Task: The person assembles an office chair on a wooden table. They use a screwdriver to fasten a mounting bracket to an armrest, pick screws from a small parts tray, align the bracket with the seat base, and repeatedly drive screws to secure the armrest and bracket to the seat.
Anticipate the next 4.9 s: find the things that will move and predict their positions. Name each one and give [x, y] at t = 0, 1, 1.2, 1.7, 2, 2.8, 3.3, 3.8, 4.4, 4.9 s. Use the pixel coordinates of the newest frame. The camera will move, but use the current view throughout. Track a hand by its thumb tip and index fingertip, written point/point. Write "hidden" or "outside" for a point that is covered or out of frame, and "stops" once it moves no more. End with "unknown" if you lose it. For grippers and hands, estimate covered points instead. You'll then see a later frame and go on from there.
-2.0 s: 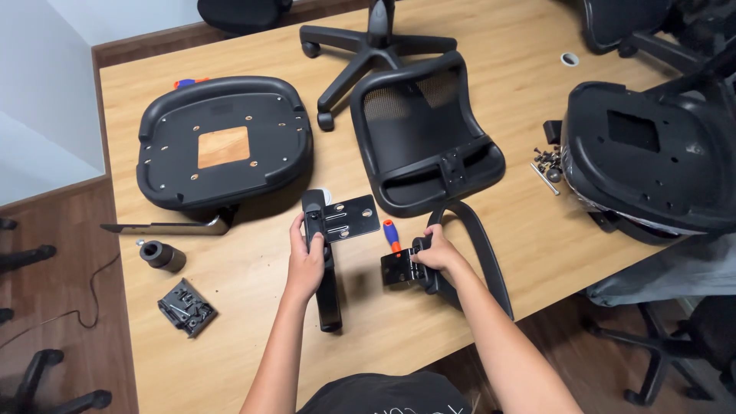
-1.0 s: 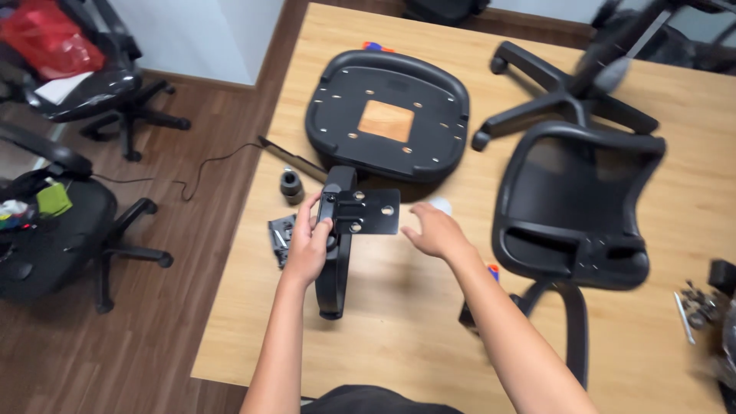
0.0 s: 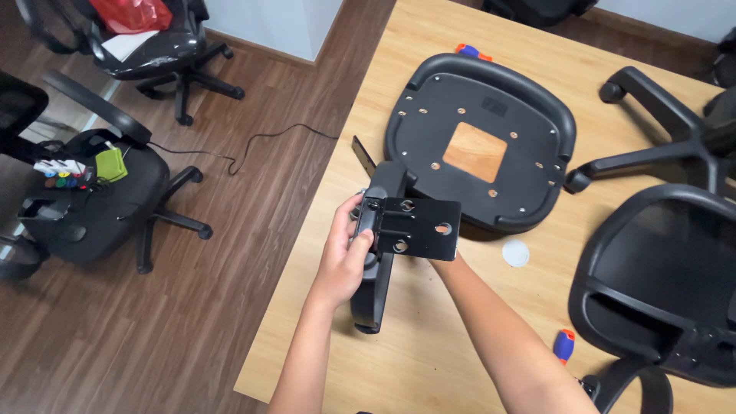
black loop armrest with metal mounting plate: [378, 238] [426, 274] [454, 284] [530, 300] [549, 300] [556, 248] [549, 250] [539, 258] [443, 247] [294, 203]
black L-shaped metal support bracket: [367, 160] [466, 263] [486, 271] [562, 293] [573, 278] [563, 243] [570, 233] [589, 237] [595, 239] [595, 239]
black cylindrical tension knob: [360, 213] [360, 213] [360, 213] [360, 213] [360, 213] [360, 213] [360, 213] [360, 213] [360, 213] [370, 225]
left hand: [369, 232]/[364, 197] [419, 264]/[413, 217] [446, 274]/[441, 225] [529, 290]/[523, 245] [550, 289]/[546, 248] [555, 243]/[552, 206] [551, 244]/[547, 210] [543, 253]/[535, 217] [429, 236]/[422, 194] [275, 205]/[263, 161]
right hand: [399, 219]/[399, 209] [478, 247]/[473, 246] [513, 258]/[501, 258] [623, 308]/[602, 303] [636, 302]/[615, 293] [613, 247]/[595, 244] [618, 232]/[600, 232] [645, 232]/[642, 230] [451, 246]/[464, 219] [339, 216]/[342, 186]

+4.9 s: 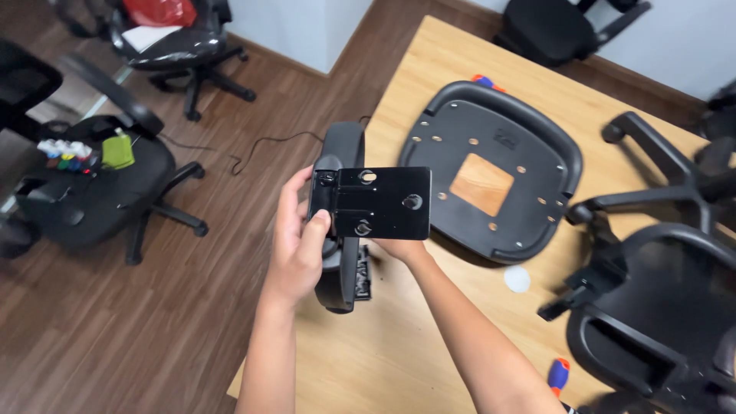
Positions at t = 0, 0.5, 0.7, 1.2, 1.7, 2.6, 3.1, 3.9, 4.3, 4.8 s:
black loop armrest with metal mounting plate: [342, 213] [342, 204] [387, 218] [441, 271] [402, 307] [309, 251] [331, 222] [342, 215] [332, 232] [329, 270]
black seat base with wooden square: [488, 176] [488, 176] [488, 176] [488, 176] [488, 176] [488, 176] [488, 176] [497, 191] [502, 224] [495, 261]
black cylindrical tension knob: [389, 243] [398, 258] [433, 271] [511, 301] [522, 302] [565, 348] stops
small black tray of screws: [361, 273] [361, 273] hidden hidden hidden [374, 278] [387, 214] [377, 210] stops
left hand: [325, 214]/[315, 169] [325, 206]/[320, 166] [368, 220]/[369, 178] [422, 267]/[424, 221] [377, 311]/[373, 263] [298, 254]/[294, 214] [325, 226]/[321, 191] [331, 219]/[331, 182] [319, 231]/[320, 194] [312, 267]/[318, 225]
right hand: [361, 228]/[367, 199] [388, 236]/[397, 226] [423, 262]/[436, 249] [507, 310]/[530, 301] [524, 325]/[559, 313] [360, 282]/[385, 264] [405, 218]/[413, 223] [473, 242]/[462, 236] [472, 272]/[461, 265] [464, 308]/[458, 297]

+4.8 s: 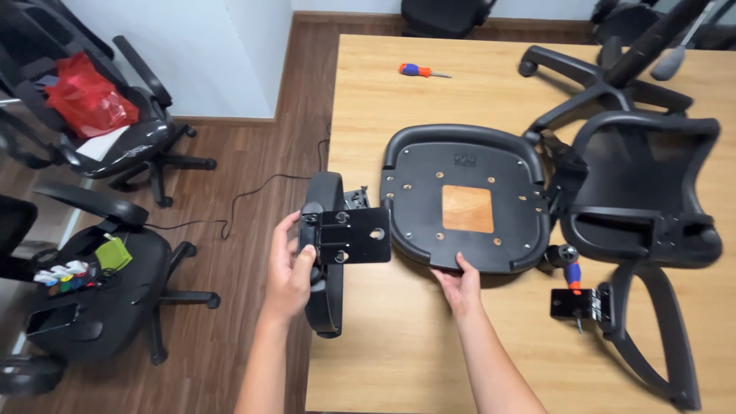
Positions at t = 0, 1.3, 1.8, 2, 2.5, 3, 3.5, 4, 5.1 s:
black loop armrest with metal mounting plate: [325, 246] [348, 281] [348, 289] [345, 284] [346, 274] [348, 278] [339, 269] [331, 242] [334, 239]
black seat base with wooden square: [466, 201] [464, 264] [459, 269] [458, 267] [465, 265] [467, 276] stops
left hand: [311, 248]/[301, 214] [337, 276]/[331, 241] [343, 284]/[336, 250] [341, 279]/[332, 246] [334, 277]/[319, 241] [337, 280]/[325, 242] [335, 269]/[322, 237] [326, 245]/[316, 215] [329, 239]/[319, 211]
right hand: [458, 251]/[451, 247] [465, 324]/[455, 319] [463, 336]/[478, 351] [469, 297]/[482, 289] [442, 200]/[454, 163] [440, 204]/[448, 182] [397, 186]/[395, 179] [372, 176]/[363, 175] [346, 204]/[361, 177]

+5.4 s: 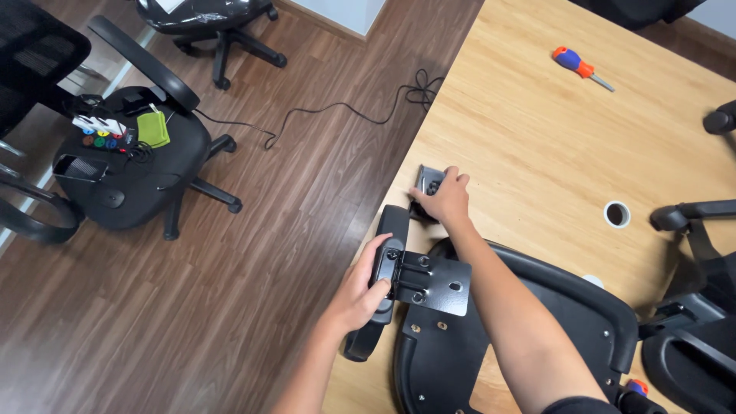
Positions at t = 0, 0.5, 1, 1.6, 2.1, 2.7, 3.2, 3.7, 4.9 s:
black loop armrest with metal mounting plate: [386, 279] [377, 290] [377, 316] [377, 328] [378, 325] [376, 322] [383, 328] [391, 318] [400, 351]
black seat base with wooden square: [512, 347] [512, 347] [512, 347] [512, 347] [512, 347] [512, 347] [507, 356] [505, 357] outside
left hand: [385, 281]/[389, 235] [371, 286]/[377, 243] [379, 310]/[389, 267] [373, 320]/[373, 278] [378, 316]/[381, 274] [379, 315]/[382, 274] [384, 323]/[385, 280] [389, 322]/[390, 275] [426, 399]/[421, 356]
right hand: [411, 192]/[448, 172] [465, 259]/[473, 253] [495, 349]/[498, 342] [501, 365]/[500, 353] [496, 363]/[494, 348] [503, 349]/[502, 328] [491, 268]/[511, 235] [508, 265]/[492, 238] [585, 338]/[537, 281]

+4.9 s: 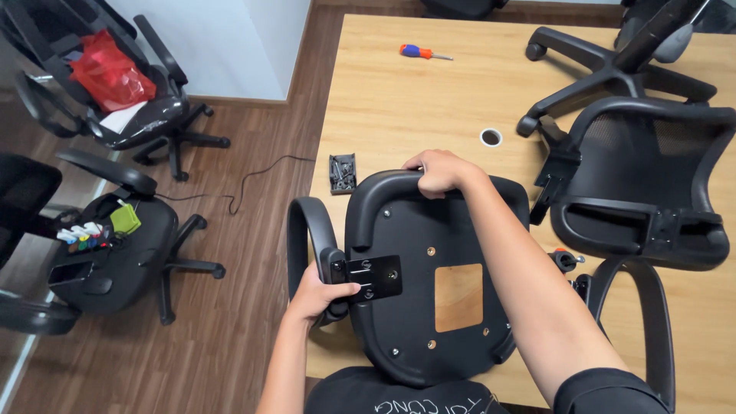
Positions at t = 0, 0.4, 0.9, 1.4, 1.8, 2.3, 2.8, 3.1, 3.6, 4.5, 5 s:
black loop armrest with metal mounting plate: [325, 262] [326, 268] [326, 268] [324, 272] [297, 271] [303, 252] [306, 235] [305, 232] [304, 233] [307, 241] [312, 249]
black seat base with wooden square: [442, 281] [444, 283] [444, 283] [447, 282] [452, 276] [452, 269] stops
small dark screw: hidden hidden hidden hidden hidden hidden hidden hidden [351, 166] [351, 160] [361, 181]
left hand: [357, 289]/[347, 263] [356, 291]/[347, 267] [355, 290]/[347, 264] [354, 293]/[347, 268] [324, 289]/[315, 258] [305, 249]/[317, 237] [306, 230]/[318, 223] [307, 224]/[319, 220] [306, 222]/[319, 220] [311, 227]/[322, 225] [313, 237]/[329, 234]
right hand: [440, 194]/[406, 177] [437, 198]/[402, 180] [435, 200]/[400, 183] [431, 200]/[401, 180] [419, 202]/[396, 188] [410, 197]/[393, 188] [353, 169]/[354, 162] [345, 172]/[345, 168] [352, 163]/[350, 163] [355, 157]/[354, 155] [363, 183]/[359, 179]

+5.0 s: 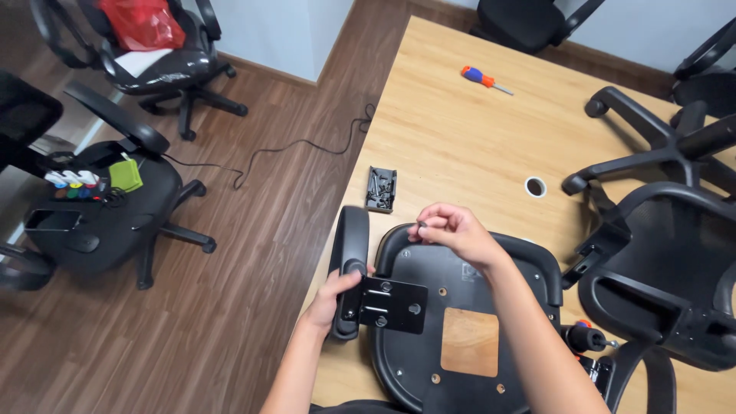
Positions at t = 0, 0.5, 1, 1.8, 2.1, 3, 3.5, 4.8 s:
black loop armrest with metal mounting plate: [352, 283] [359, 295] [359, 312] [353, 305] [353, 315] [329, 303] [328, 288] [359, 304]
small dark screw: [421, 225] [421, 303] [405, 329] [390, 305] [389, 301] hidden hidden hidden
left hand: [357, 272]/[371, 270] [361, 279]/[380, 279] [373, 303]/[381, 293] [382, 307]/[367, 282] [383, 307]/[363, 277] [352, 294]/[336, 265] [352, 278]/[335, 252] [402, 319]/[352, 263]
right hand: [424, 229]/[419, 222] [425, 307]/[421, 295] [410, 339]/[401, 323] [398, 311]/[395, 303] [396, 305]/[386, 297] [425, 242]/[412, 206] [436, 240]/[419, 223] [484, 266]/[456, 230]

